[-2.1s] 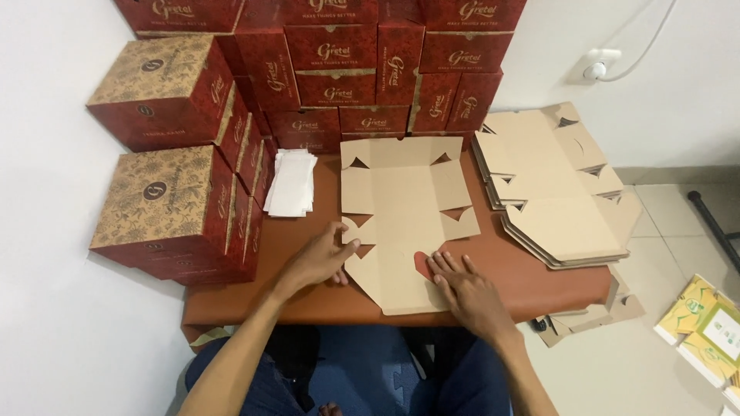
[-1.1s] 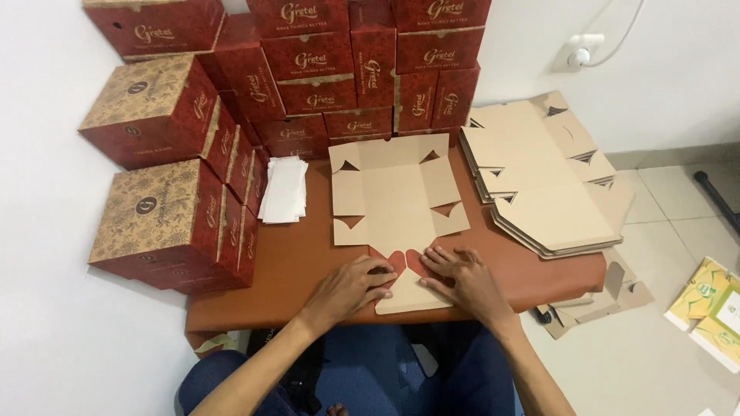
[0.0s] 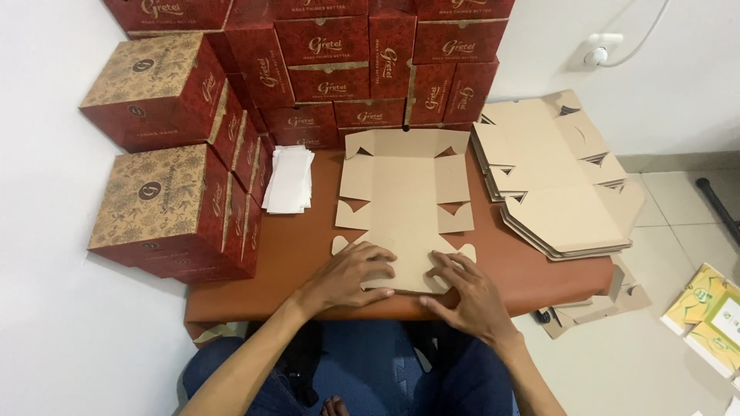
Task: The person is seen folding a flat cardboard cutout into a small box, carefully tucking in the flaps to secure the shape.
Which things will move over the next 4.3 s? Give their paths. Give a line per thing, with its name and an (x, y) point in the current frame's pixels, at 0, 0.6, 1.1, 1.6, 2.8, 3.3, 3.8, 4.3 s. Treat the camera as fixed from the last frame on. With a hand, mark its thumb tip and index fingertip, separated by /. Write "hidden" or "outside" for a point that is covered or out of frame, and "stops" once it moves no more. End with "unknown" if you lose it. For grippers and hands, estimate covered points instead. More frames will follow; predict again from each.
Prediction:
left hand: (391, 295)/(391, 280) (393, 290)/(392, 277) (410, 315)/(412, 275) (408, 308)/(413, 273) (394, 253)/(392, 220) (394, 252)/(394, 227) (377, 224)/(371, 209) (370, 288)/(377, 235)
right hand: (421, 300)/(429, 278) (419, 293)/(432, 274) (445, 232)/(464, 197) (427, 242)/(423, 213) (425, 241)/(420, 220) (423, 241)/(419, 219) (451, 227)/(455, 209) (450, 256)/(452, 227)

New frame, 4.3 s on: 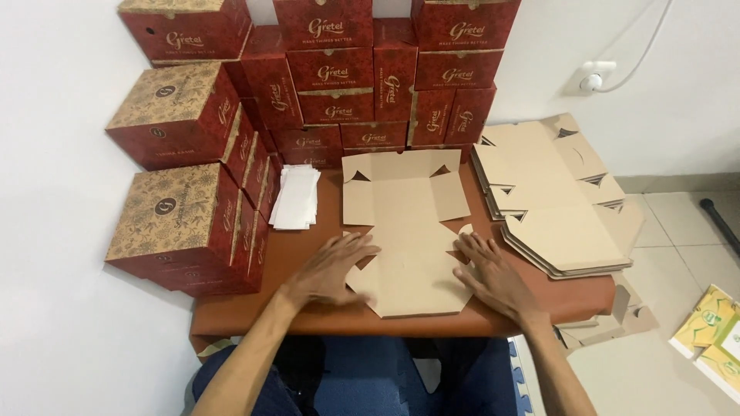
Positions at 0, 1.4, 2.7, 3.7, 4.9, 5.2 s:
left hand: (374, 303)/(381, 251) (358, 229)/(345, 192) (391, 253)/(387, 227) (394, 248)/(378, 215) (358, 218)/(355, 242) (356, 249)/(373, 250)
right hand: (453, 272)/(454, 244) (444, 191)/(458, 175) (398, 239)/(419, 191) (412, 227)/(430, 189) (479, 190)/(446, 222) (460, 201)/(428, 239)

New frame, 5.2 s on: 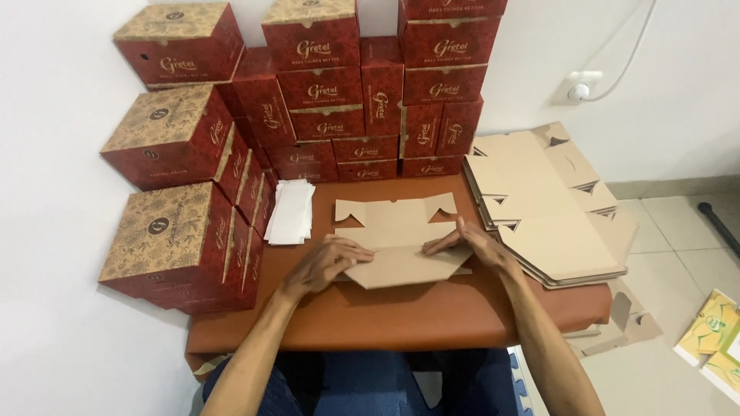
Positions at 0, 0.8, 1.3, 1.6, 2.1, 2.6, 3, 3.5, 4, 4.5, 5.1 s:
red and tan cardboard box cutout: (400, 243) (406, 243) (406, 249) (401, 257) (396, 273) (392, 247) (396, 239) (400, 237) (405, 238) stops
left hand: (354, 260)/(371, 261) (413, 282)/(410, 245) (379, 298)/(399, 267) (377, 281)/(374, 271) (375, 293)/(387, 268) (367, 262)/(377, 245) (372, 258)/(378, 241) (375, 272)/(375, 244) (375, 272)/(375, 239) (371, 267)/(377, 237) (372, 280)/(372, 248)
right hand: (456, 211)/(426, 249) (433, 240)/(430, 250) (437, 242)/(423, 227) (439, 241)/(426, 226) (417, 266)/(399, 247) (407, 261)/(412, 232) (406, 255)/(430, 237) (415, 258)/(434, 247) (452, 273)/(470, 241) (447, 265)/(464, 242) (457, 277)/(477, 236)

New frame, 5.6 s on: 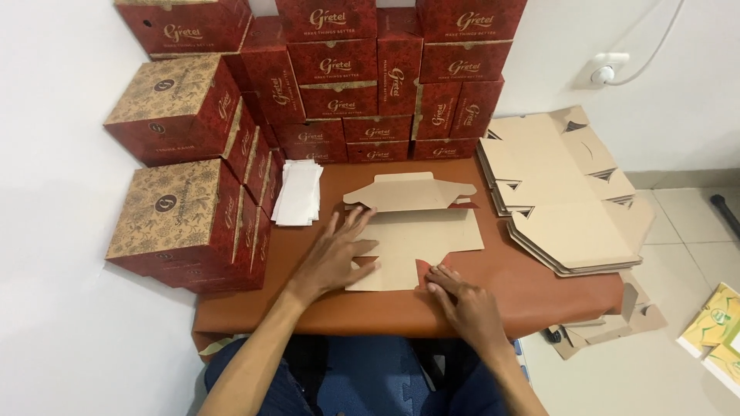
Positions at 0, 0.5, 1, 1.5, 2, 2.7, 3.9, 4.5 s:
left hand: (380, 264)/(377, 247) (359, 242)/(363, 267) (388, 288)/(392, 285) (401, 290)/(416, 249) (383, 295)/(386, 260) (384, 262)/(379, 261) (405, 277)/(406, 240) (398, 286)/(412, 255)
right hand: (432, 288)/(434, 275) (433, 283)/(432, 276) (433, 285)/(433, 279) (436, 279)/(437, 242) (438, 284)/(429, 252) (437, 261)/(440, 246) (406, 268)/(409, 238) (417, 241)/(420, 215)

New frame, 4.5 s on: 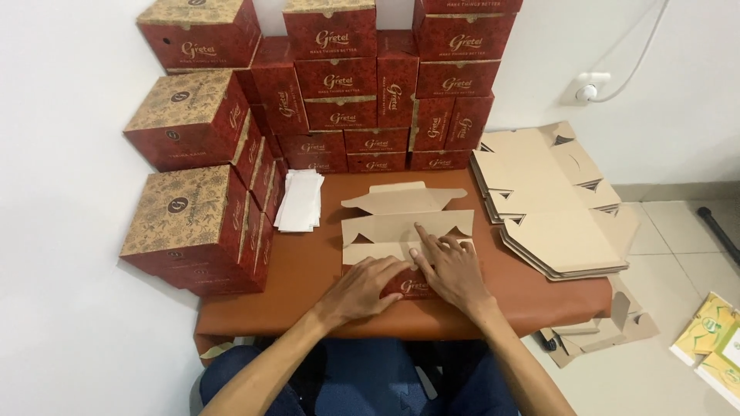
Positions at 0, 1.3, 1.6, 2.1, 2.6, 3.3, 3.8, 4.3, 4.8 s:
red and tan cardboard box cutout: (407, 239) (404, 254) (397, 253) (400, 255) (404, 255) (404, 254) (410, 250) (402, 253) (393, 252)
left hand: (396, 297)/(409, 266) (400, 311)/(410, 304) (385, 301)/(393, 283) (360, 245)/(357, 234) (383, 276)/(380, 245) (390, 288)/(389, 264) (375, 293)/(380, 245) (378, 292)/(372, 236) (333, 274)/(347, 239)
right hand: (414, 252)/(417, 228) (443, 257)/(432, 237) (414, 268)/(408, 243) (417, 271)/(411, 251) (416, 269)/(412, 249) (414, 271)/(414, 247) (458, 207)/(464, 188) (455, 210)/(452, 196) (468, 206)/(458, 201)

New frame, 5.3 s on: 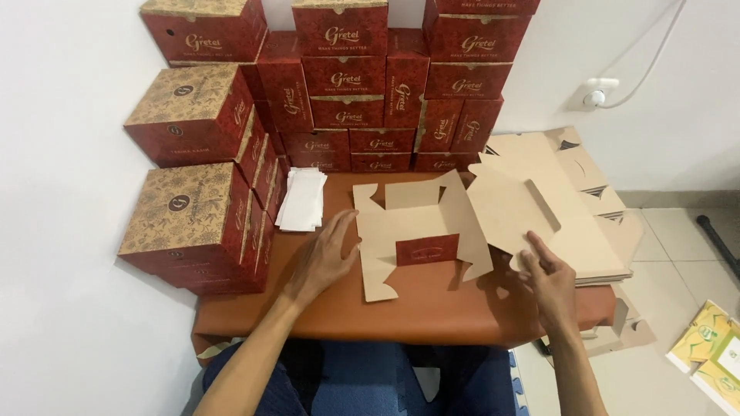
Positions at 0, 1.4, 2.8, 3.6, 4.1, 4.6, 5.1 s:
red and tan cardboard box cutout: (435, 226) (432, 218) (425, 218) (423, 215) (417, 213) (415, 211) (414, 223)
left hand: (356, 246)/(359, 211) (363, 261)/(370, 260) (402, 237)/(396, 236) (403, 243)/(398, 238) (403, 244)/(399, 239) (404, 244)/(401, 233) (356, 215)/(363, 215)
right hand: (524, 256)/(531, 235) (432, 242)/(424, 238) (475, 281)/(471, 230) (437, 239)/(436, 232) (425, 240)/(426, 242) (417, 236)/(417, 242) (432, 256)/(431, 255)

